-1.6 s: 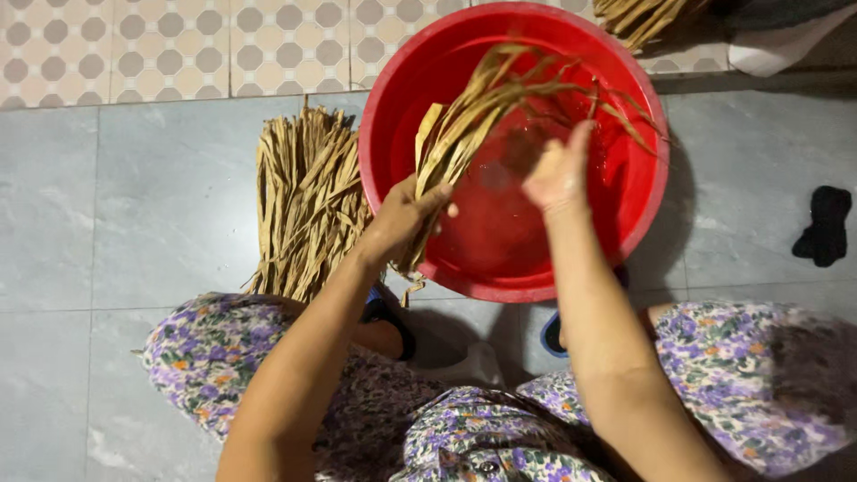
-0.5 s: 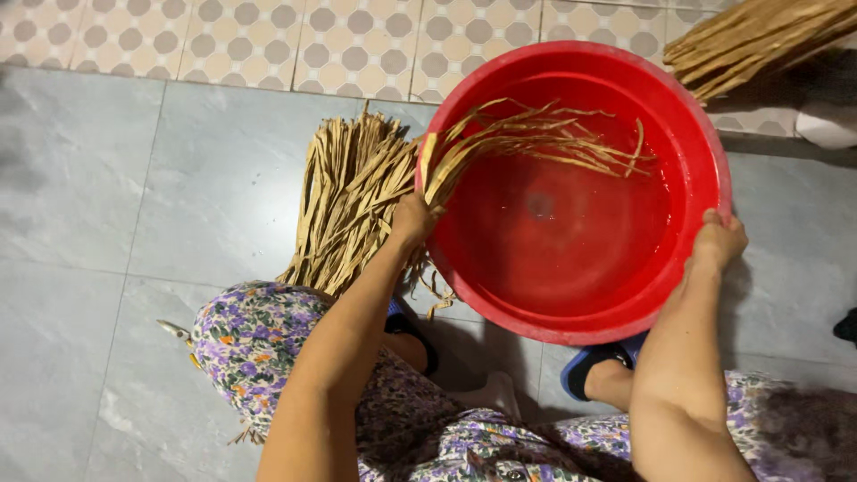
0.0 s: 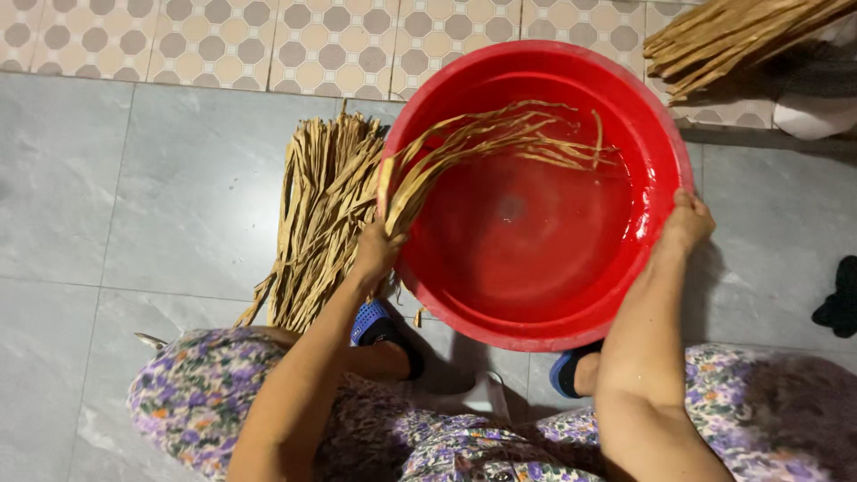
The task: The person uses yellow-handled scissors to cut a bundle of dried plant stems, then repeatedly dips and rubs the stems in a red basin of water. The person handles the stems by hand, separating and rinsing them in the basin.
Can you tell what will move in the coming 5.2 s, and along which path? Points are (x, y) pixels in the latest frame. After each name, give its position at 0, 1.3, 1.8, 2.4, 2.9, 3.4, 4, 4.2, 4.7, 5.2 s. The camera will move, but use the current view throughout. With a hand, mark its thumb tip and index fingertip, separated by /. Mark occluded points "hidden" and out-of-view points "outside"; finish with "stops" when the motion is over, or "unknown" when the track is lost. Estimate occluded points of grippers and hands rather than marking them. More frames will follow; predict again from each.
red plastic basin: (534, 195) (458, 220) stops
thick bundle of dried stems: (431, 163) (352, 151) (394, 191) (433, 207) (429, 207) (401, 199) (455, 213) (401, 199) (459, 226) (367, 193)
left hand: (409, 234)/(402, 220) (348, 176)/(362, 166) (414, 221)/(421, 217) (415, 246)/(416, 262) (428, 240)/(433, 258) (383, 214)/(411, 236) (431, 252)/(440, 276) (390, 230)/(401, 244) (465, 290)/(449, 286) (366, 216)/(379, 231)
right hand: (684, 176)/(688, 176) (458, 222)/(458, 221) (429, 175)/(417, 180) (519, 97)/(509, 113) (473, 145)/(475, 154) (460, 153)/(456, 165) (513, 138)/(504, 143) (503, 141)/(476, 152) (467, 187)/(461, 187) (470, 160)/(462, 164)

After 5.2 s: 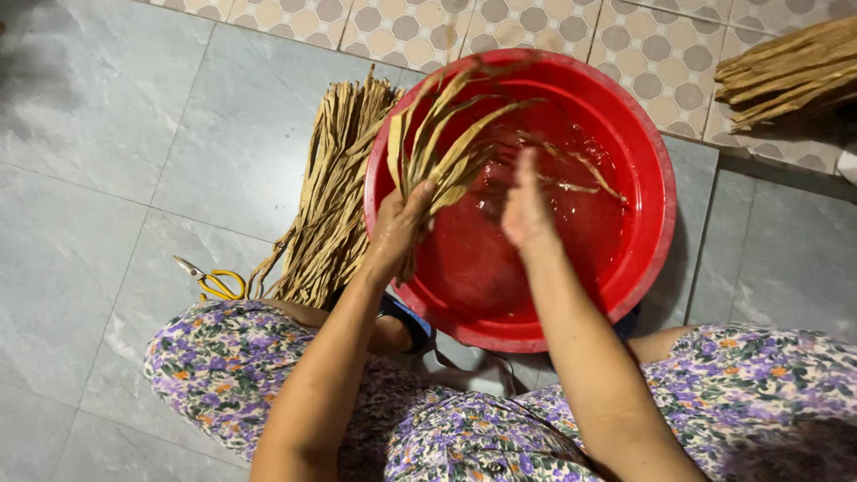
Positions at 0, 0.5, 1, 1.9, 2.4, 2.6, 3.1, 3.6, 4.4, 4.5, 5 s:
thick bundle of dried stems: (431, 163) (509, 198) (432, 168) (446, 167) (487, 188) (464, 189) (492, 228) (443, 154) (470, 178) (472, 180) (478, 186)
left hand: (426, 185)/(434, 203) (497, 250)/(493, 258) (429, 189)/(436, 209) (439, 189)/(448, 201) (501, 252)/(483, 238) (501, 249)/(478, 233) (467, 242)/(472, 175) (453, 189)/(447, 182) (468, 204)/(476, 203) (473, 206)/(478, 202) (471, 208)/(478, 216)
right hand: (534, 152)/(519, 157) (532, 155)/(521, 159) (498, 164)/(464, 169) (525, 155)/(504, 156) (493, 170)/(476, 175) (455, 215)/(458, 189) (485, 248)/(466, 231) (528, 140)/(520, 154) (469, 181)/(467, 186) (468, 178)/(471, 189) (521, 152)/(507, 147)

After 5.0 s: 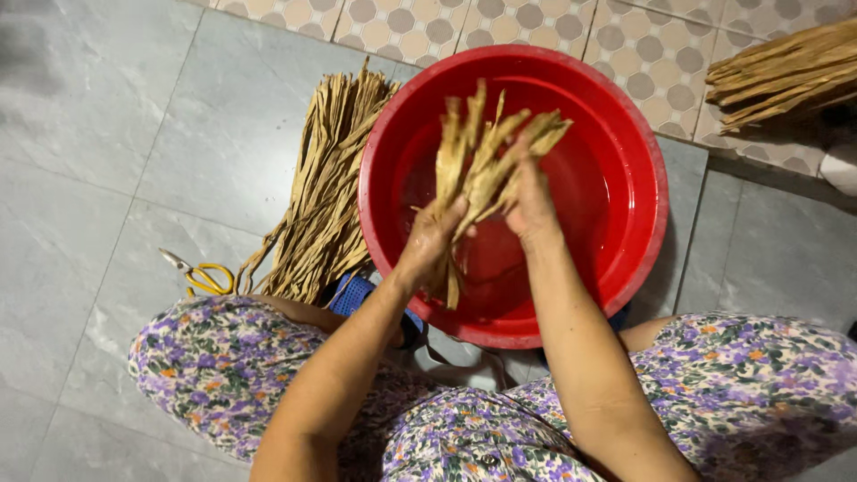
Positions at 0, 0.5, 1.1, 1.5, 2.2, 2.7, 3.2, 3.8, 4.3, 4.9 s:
thick bundle of dried stems: (471, 181) (508, 204) (491, 197) (438, 173) (513, 129) (533, 180) (514, 202) (511, 205) stops
left hand: (464, 203)/(470, 211) (502, 232)/(503, 246) (484, 231)/(484, 247) (440, 191)/(443, 205) (502, 155)/(493, 117) (474, 213)/(460, 191) (472, 239)/(476, 240) (493, 248)/(475, 247) (462, 228)/(463, 244) (458, 223)/(461, 223)
right hand: (514, 148)/(500, 143) (535, 141)/(525, 141) (505, 151)/(498, 146) (534, 148)/(596, 91) (519, 142)/(529, 120) (572, 191)/(595, 191) (498, 243)/(513, 247) (508, 234)/(520, 237) (491, 242)/(523, 243) (471, 238)/(471, 237)

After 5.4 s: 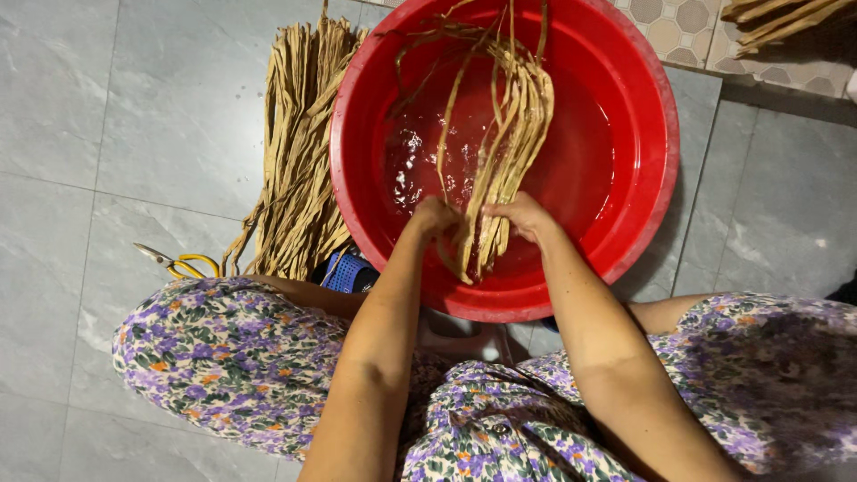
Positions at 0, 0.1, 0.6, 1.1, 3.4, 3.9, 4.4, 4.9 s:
thick bundle of dried stems: (506, 158) (501, 161) (508, 161) (512, 159) hidden (669, 100) (673, 22) (673, 22)
left hand: (471, 217)/(464, 219) (471, 239)/(459, 234) (470, 188)/(472, 194) (459, 177)/(462, 174) (460, 177)/(461, 183) (460, 156)/(463, 148) (268, 65)/(266, 60) (342, 158)/(325, 155)
right hand: (469, 204)/(470, 198) (466, 229)/(466, 220) (474, 198)/(468, 192) (471, 219)/(470, 208) unknown

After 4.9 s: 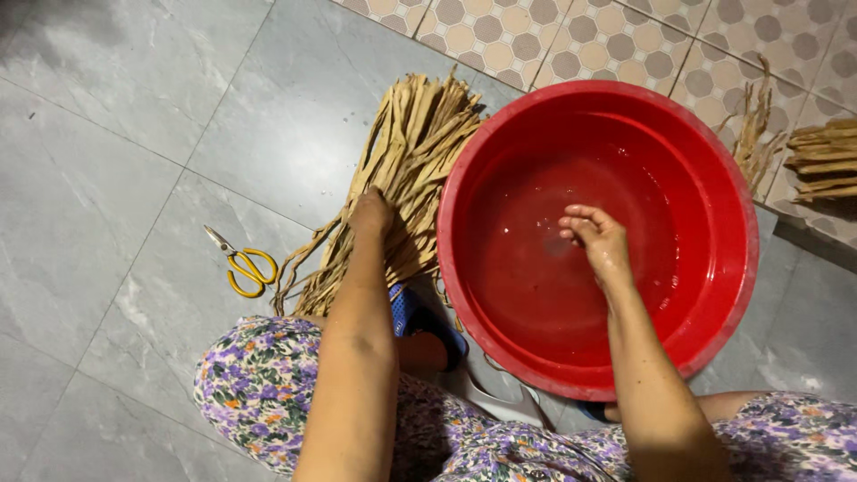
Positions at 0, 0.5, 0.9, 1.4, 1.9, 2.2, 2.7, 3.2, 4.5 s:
small bunch of dried stems: hidden (383, 121) (294, 53) (406, 50) (420, 104) (433, 113) (531, 186) (536, 253) (555, 176)
left hand: (394, 194)/(378, 187) (383, 140)/(383, 141) (303, 71)/(314, 61) (410, 101)/(428, 102) (421, 110)/(429, 112) (438, 94)/(452, 91) (501, 215)/(499, 201) (497, 232)/(493, 209) (540, 191)/(540, 198)
right hand: (574, 218)/(569, 208) (548, 215)/(542, 204) (523, 191)/(518, 180) (515, 150)/(467, 147) (539, 172)/(521, 129) (451, 240)/(437, 214) (530, 164)/(519, 156) (533, 218)/(527, 218) (576, 146)/(566, 133)

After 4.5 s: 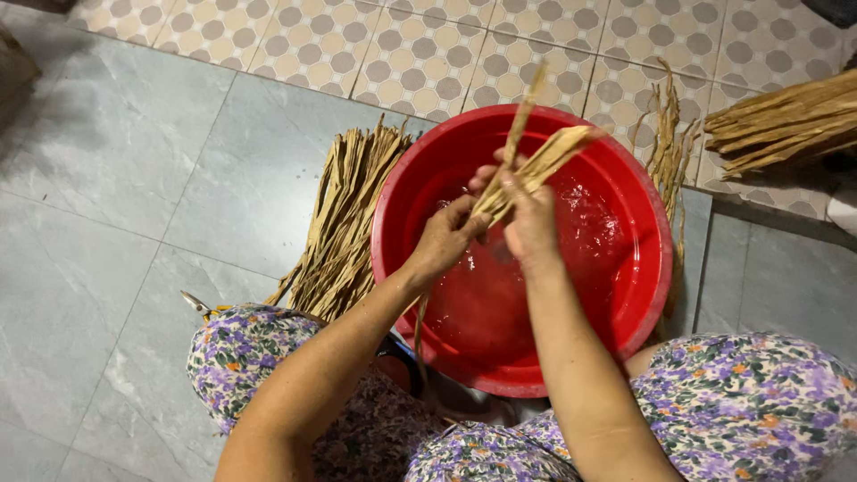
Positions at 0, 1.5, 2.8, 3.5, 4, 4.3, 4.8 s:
small bunch of dried stems: (498, 198) (487, 206) (524, 175) (476, 165) (361, 150) (325, 132) (458, 216)
left hand: (487, 214)/(490, 220) (488, 228)/(490, 249) (528, 197)/(529, 201) (482, 166)/(489, 151) (299, 93)/(306, 86) (299, 97)/(299, 87) (458, 212)/(473, 211)
right hand: (509, 170)/(499, 159) (483, 187)/(481, 170) (523, 154)/(514, 151) (488, 183)/(461, 179) (485, 207)/(477, 216) (535, 186)/(531, 181) (523, 190)/(507, 195)

